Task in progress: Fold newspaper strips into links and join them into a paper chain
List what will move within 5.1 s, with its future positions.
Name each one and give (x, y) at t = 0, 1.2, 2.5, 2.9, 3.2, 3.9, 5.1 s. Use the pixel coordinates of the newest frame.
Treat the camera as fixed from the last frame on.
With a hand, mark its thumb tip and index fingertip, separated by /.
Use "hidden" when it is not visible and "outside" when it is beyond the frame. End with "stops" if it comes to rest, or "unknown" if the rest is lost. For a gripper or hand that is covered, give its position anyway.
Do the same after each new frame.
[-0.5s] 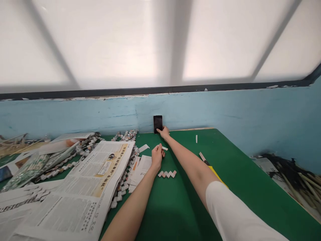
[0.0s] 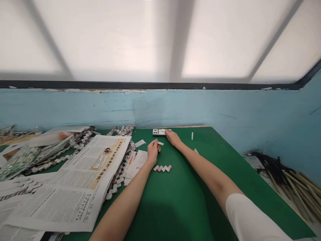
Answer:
left hand: (157, 137)/(156, 146) (160, 138)/(159, 146) (160, 138)/(160, 143) (159, 137)/(159, 143) (162, 139)/(161, 143) (164, 140)/(161, 145) (161, 139)/(160, 142)
right hand: (167, 134)/(164, 133) (162, 143)/(166, 151) (163, 142)/(162, 143) (161, 144)/(161, 146) stops

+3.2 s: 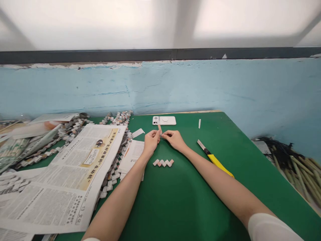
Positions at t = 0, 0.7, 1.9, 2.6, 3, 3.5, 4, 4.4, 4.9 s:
folded newspaper strip: (160, 129) (161, 130) (158, 130) (159, 131) (160, 130) (159, 128) (166, 129) (166, 132) (163, 132)
left hand: (162, 130)/(161, 134) (164, 132)/(162, 136) (160, 130)/(159, 133) (161, 130)/(160, 133) (162, 130)/(162, 133) (161, 129)/(160, 135) (167, 132)/(167, 136) stops
right hand: (161, 135)/(162, 138) (162, 134)/(164, 137) (161, 136)/(162, 140) (161, 136)/(164, 143) (161, 136)/(162, 143) (167, 128)/(166, 134) (166, 129)/(167, 131) (167, 130)/(166, 130) (164, 130)/(163, 132)

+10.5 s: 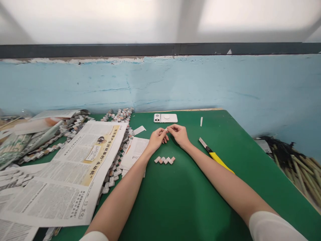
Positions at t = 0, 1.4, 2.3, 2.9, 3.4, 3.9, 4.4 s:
short zigzag paper chain: (165, 160) (165, 160) (165, 160) (165, 160) (166, 152) (167, 144) (169, 137)
left hand: (168, 130)/(168, 133) (166, 129)/(165, 131) (166, 128)/(162, 134) (150, 126)/(153, 126) (148, 126)/(150, 127) (160, 127)/(161, 128) (170, 133)/(168, 126)
right hand: (167, 128)/(167, 130) (164, 131)/(164, 129) (164, 132)/(165, 132) (159, 147)/(161, 148) (155, 162)/(155, 162) (167, 131)/(167, 134) (173, 126)/(171, 127)

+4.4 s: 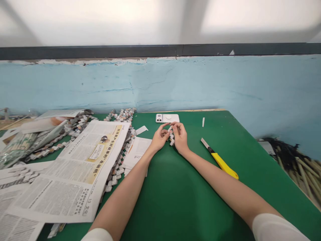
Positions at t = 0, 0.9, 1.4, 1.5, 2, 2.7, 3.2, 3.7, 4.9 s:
short zigzag paper chain: (172, 137) (160, 131) (163, 132) (164, 131) (168, 129) (166, 129) (164, 131) (164, 132) (164, 135)
left hand: (172, 132)/(170, 126) (162, 127)/(159, 122) (162, 127)/(163, 126) (163, 129)/(165, 126) (169, 132)/(169, 125) (168, 128)/(164, 133) (168, 128)/(166, 126) (165, 126)/(164, 125) (165, 127)/(164, 128)
right hand: (175, 126)/(174, 127) (167, 129)/(168, 128) (166, 129)/(170, 129) (166, 129)/(170, 129) (171, 126)/(174, 127) (170, 127)/(172, 127) (170, 127)/(170, 130) (170, 127)/(168, 129) (169, 128)/(167, 132)

